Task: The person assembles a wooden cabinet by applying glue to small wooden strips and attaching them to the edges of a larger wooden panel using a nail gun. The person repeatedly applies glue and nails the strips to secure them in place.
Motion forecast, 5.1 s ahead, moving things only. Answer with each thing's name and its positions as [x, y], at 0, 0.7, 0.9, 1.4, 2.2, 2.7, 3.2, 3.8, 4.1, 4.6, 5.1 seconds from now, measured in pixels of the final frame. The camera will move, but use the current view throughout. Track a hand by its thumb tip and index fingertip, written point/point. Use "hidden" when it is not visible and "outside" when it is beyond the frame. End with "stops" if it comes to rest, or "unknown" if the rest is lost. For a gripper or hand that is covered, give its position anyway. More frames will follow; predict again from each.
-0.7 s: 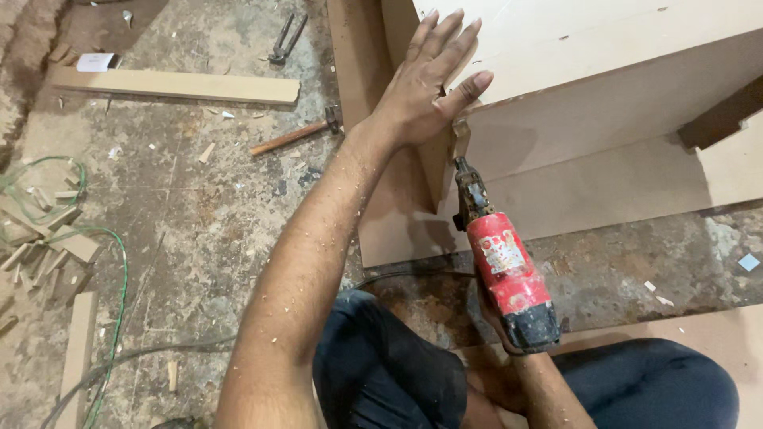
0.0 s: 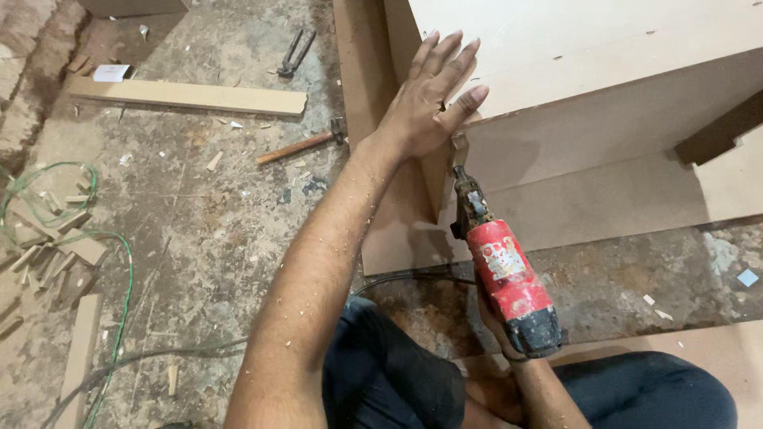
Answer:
red pneumatic nail gun: [502, 265] [505, 266] [507, 266] [502, 263] [502, 255] [517, 256] [599, 293] [597, 292] [612, 303] [620, 308] [599, 301]
left hand: [484, 96]/[473, 45] [482, 95]/[477, 45] [485, 94]/[478, 46] [478, 92]/[475, 44] [478, 89]/[476, 45] [471, 83]/[469, 43] [461, 162]/[434, 130] [475, 163]/[457, 148] [487, 182]/[463, 148] [518, 166]/[479, 115] [490, 187]/[459, 148]
right hand: [486, 272]/[484, 258] [481, 275]/[477, 261] [480, 274]/[476, 260] [470, 273]/[466, 272] [471, 266]/[466, 262] [490, 271]/[493, 262] [580, 286]/[582, 276] [587, 274]/[581, 264] [599, 282]/[593, 275] [607, 292]/[602, 285] [585, 286]/[579, 283]

